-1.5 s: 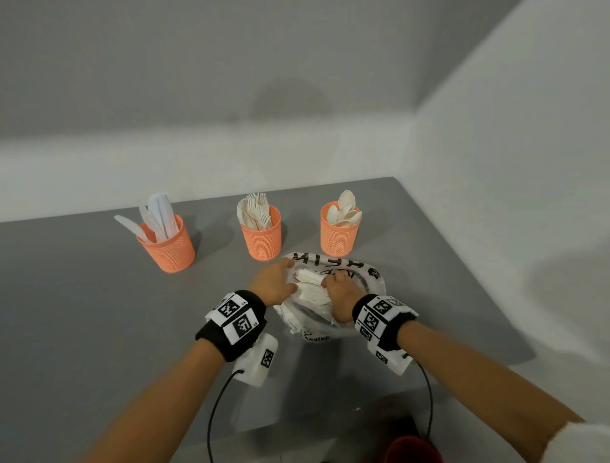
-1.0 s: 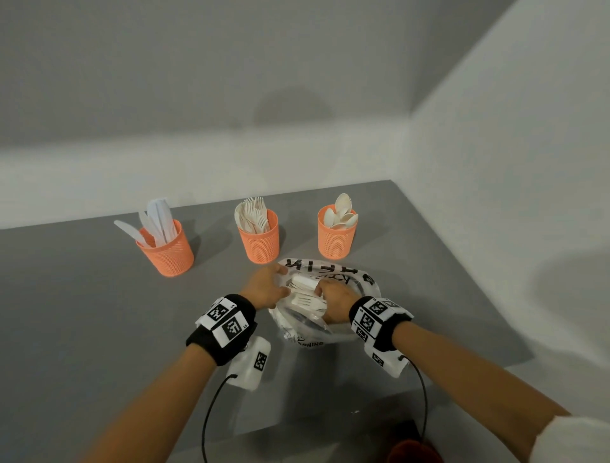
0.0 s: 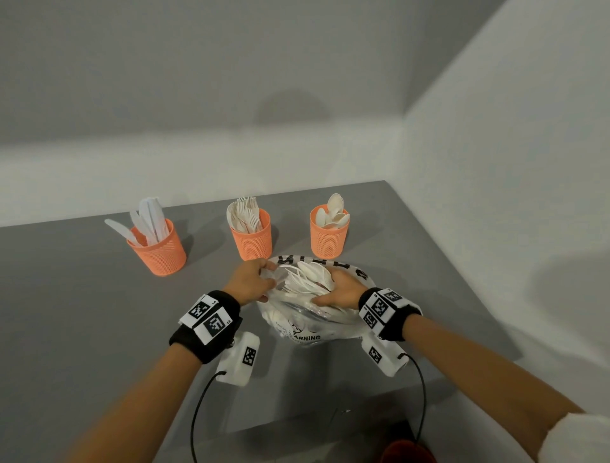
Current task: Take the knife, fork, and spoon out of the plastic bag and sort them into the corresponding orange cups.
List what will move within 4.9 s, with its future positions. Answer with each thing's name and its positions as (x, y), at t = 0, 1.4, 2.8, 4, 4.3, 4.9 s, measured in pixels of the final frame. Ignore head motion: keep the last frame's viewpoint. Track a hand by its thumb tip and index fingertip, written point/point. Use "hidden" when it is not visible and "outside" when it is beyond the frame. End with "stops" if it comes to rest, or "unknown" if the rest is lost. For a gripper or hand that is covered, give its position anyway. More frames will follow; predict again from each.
clear printed plastic bag: (315, 305) (327, 291) stops
bunch of mixed white cutlery: (310, 282) (228, 250) (218, 259) (216, 257) (221, 257) (216, 254)
few white plastic knives: hidden hidden (175, 240) (167, 240) (141, 227) (168, 213)
left hand: (273, 279)/(276, 265) (232, 244)/(234, 257) (158, 217)/(161, 225) (182, 223)/(187, 226) (110, 194)/(140, 205) (195, 221)/(185, 229)
right hand: (309, 304)/(308, 277) (220, 259)/(214, 260) (205, 251)/(203, 269) (206, 257)/(203, 266) (204, 264)/(211, 269) (200, 267)/(198, 266)

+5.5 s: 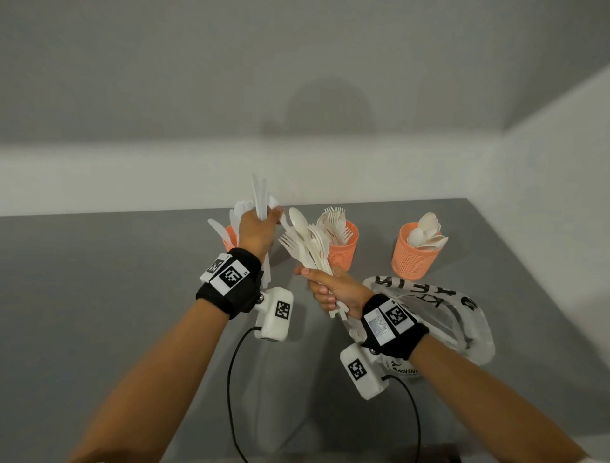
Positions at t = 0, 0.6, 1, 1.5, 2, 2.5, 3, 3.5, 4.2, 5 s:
bunch of mixed white cutlery: (315, 258) (321, 249) (320, 248) (317, 250) (325, 268) (326, 279) (331, 257) (327, 268) (328, 269) (333, 264)
few white plastic knives: (261, 215) (201, 180) (238, 204) hidden hidden hidden hidden hidden hidden hidden
bunch of white plastic forks: hidden hidden hidden hidden hidden hidden (304, 257) (303, 266) (291, 267) (308, 262)
left hand: (275, 204)/(278, 218) (216, 158)/(217, 187) (253, 186)/(247, 199) (260, 194)/(263, 203) (308, 218)/(311, 220) (303, 252)/(297, 257) (338, 252)/(327, 256) (307, 251)/(316, 258) (310, 231)/(306, 249) (332, 243)/(333, 251)
right hand: (301, 269)/(293, 273) (308, 253)/(301, 253) (309, 252)/(305, 259) (304, 254)/(304, 262) (306, 268)/(316, 280) (312, 265)/(303, 279) (327, 266)/(331, 255) (315, 285)/(330, 263) (333, 282)/(335, 270) (326, 280)/(330, 261)

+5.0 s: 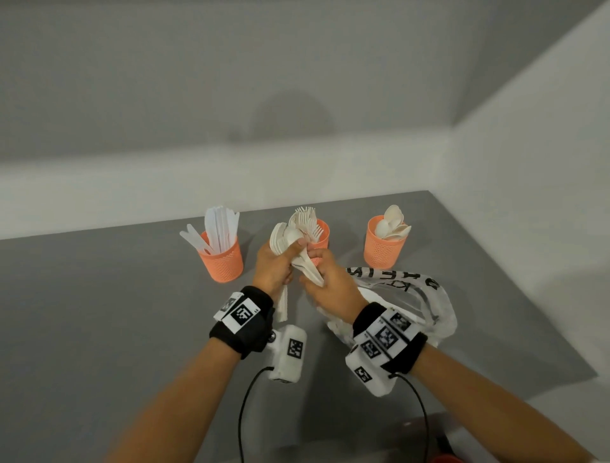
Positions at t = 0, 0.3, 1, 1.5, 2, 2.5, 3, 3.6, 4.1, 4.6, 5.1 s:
clear printed plastic bag: (400, 305) (400, 305) (400, 305) (400, 305) (400, 305) (400, 305) (400, 305) (400, 305) (400, 305) (400, 305) (382, 317)
bunch of mixed white cutlery: (305, 260) (318, 274) hidden hidden hidden hidden hidden hidden hidden hidden hidden
bunch of white plastic forks: (280, 260) (292, 260) (310, 271) (295, 275) (280, 205) (289, 191) (304, 215) (315, 219) hidden hidden hidden
few white plastic spoons: hidden hidden (345, 253) (400, 226) (434, 152) (399, 187) (395, 203) (400, 212) hidden hidden hidden
left hand: (302, 239)/(304, 247) (321, 244)/(320, 254) (314, 246)/(327, 252) (297, 244)/(305, 248) (282, 188)/(280, 186) (294, 179)/(289, 183) (309, 199)/(302, 205) (310, 217)/(312, 209) (332, 218)/(314, 204) (338, 207)/(325, 190) (360, 293)/(361, 278)
right hand: (299, 275)/(302, 257) (312, 251)/(298, 271) (341, 253)/(328, 254) (380, 233)/(381, 228) (420, 149)/(412, 149) (387, 187)/(380, 187) (388, 209)/(382, 193) (399, 198)/(389, 208) (373, 215)/(378, 203) (394, 199)/(382, 192) (388, 334)/(379, 304)

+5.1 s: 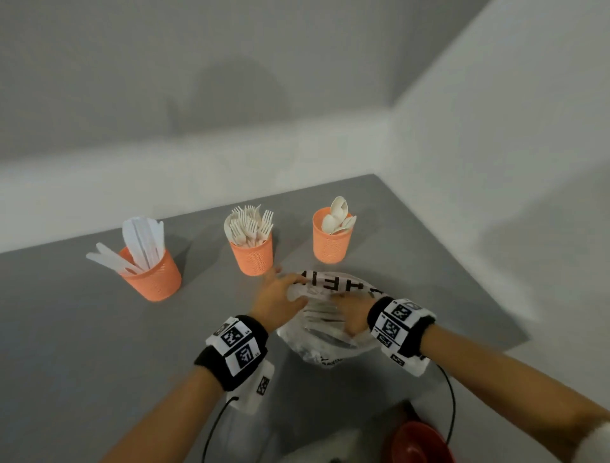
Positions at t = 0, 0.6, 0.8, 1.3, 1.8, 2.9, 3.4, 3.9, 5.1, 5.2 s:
clear printed plastic bag: (329, 320) (319, 321) (319, 320) (320, 316) (324, 317) (342, 306) stops
bunch of white spoons and knives: hidden hidden (310, 304) (316, 310) (336, 278) (213, 269) (182, 280) (204, 288) (229, 288) (228, 284)
left hand: (306, 297)/(307, 280) (281, 301)/(289, 281) (278, 299)/(286, 279) (278, 288)/(286, 271) (284, 288)/(287, 271) (209, 283)/(218, 300) (201, 271)/(202, 279) (176, 255)/(174, 248) (127, 246)/(137, 265) (136, 256)/(146, 273)
right hand: (339, 333)/(329, 302) (320, 317)/(316, 301) (314, 314)/(314, 303) (328, 316)/(327, 313) (333, 289)/(327, 282) (194, 285)/(195, 298) (186, 322)/(181, 305) (180, 306)/(184, 308) (209, 297)/(206, 308) (209, 293)/(208, 305)

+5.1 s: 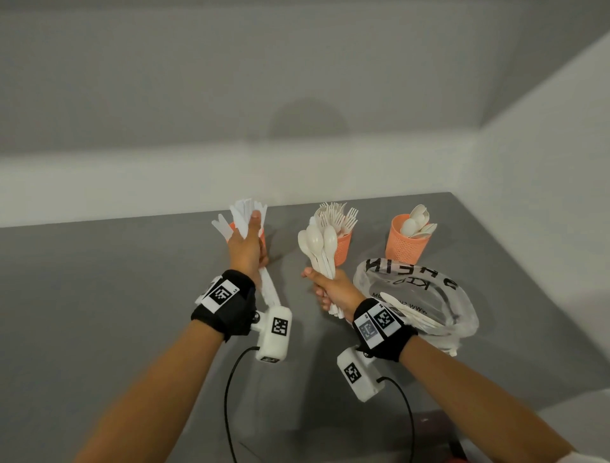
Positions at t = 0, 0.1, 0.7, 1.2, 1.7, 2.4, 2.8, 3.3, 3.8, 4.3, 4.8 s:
bunch of white spoons and knives: (323, 263) (323, 259) (308, 248) (301, 246) (303, 244) (303, 253) (311, 255) (316, 250) (316, 251) (347, 258) (405, 260)
few white plastic knives: (252, 243) (246, 243) (220, 180) (249, 207) hidden hidden hidden hidden hidden hidden hidden
white plastic knife: hidden hidden hidden hidden hidden (280, 219) (230, 179) (248, 213) hidden hidden hidden
left hand: (254, 214)/(259, 230) (256, 224)/(261, 238) (227, 167)/(233, 186) (253, 206)/(248, 190) (262, 203)/(255, 196) (275, 196)/(282, 206) (220, 151)/(216, 143) (245, 220)/(242, 214) (294, 228)/(293, 226) (334, 228)/(336, 233) (412, 210)/(419, 217)
right hand: (306, 267)/(303, 276) (307, 263)/(304, 273) (300, 247)/(298, 262) (291, 248)/(293, 261) (294, 246)/(293, 259) (292, 256)/(296, 269) (303, 250)/(300, 266) (315, 241)/(297, 248) (310, 242)/(297, 251) (325, 260)/(327, 284) (382, 264)/(365, 282)

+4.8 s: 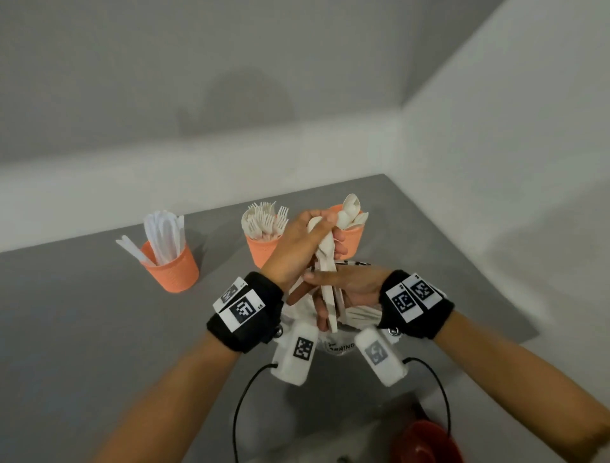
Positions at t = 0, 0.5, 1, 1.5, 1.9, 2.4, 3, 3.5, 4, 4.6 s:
clear printed plastic bag: (345, 315) (345, 315) (352, 302) (351, 304) (351, 305) (345, 310) (328, 314) (323, 314) (329, 307) (321, 309)
bunch of white spoons and knives: (327, 267) (365, 210) (364, 162) (343, 205) (349, 211) stops
small bunch of mixed white cutlery: hidden hidden (347, 307) (347, 307) (347, 307) (326, 302) (312, 302) (308, 304) (321, 279) (292, 208)
left hand: (330, 211)/(338, 218) (342, 191)/(342, 177) (310, 292)/(311, 280) (308, 295)/(305, 284) (304, 292)/(303, 284) (296, 295)/(300, 272) (290, 295)/(297, 273) (287, 294)/(289, 273) (282, 285)/(281, 267) (244, 264)/(273, 270)
right hand: (302, 277)/(291, 296) (356, 208)/(350, 189) (355, 159)/(356, 151) (338, 201)/(334, 182) (325, 211)/(329, 193) (330, 306)/(334, 309) (311, 317)/(315, 297) (313, 307)/(314, 309) (316, 297)/(310, 283) (267, 199)/(278, 197)

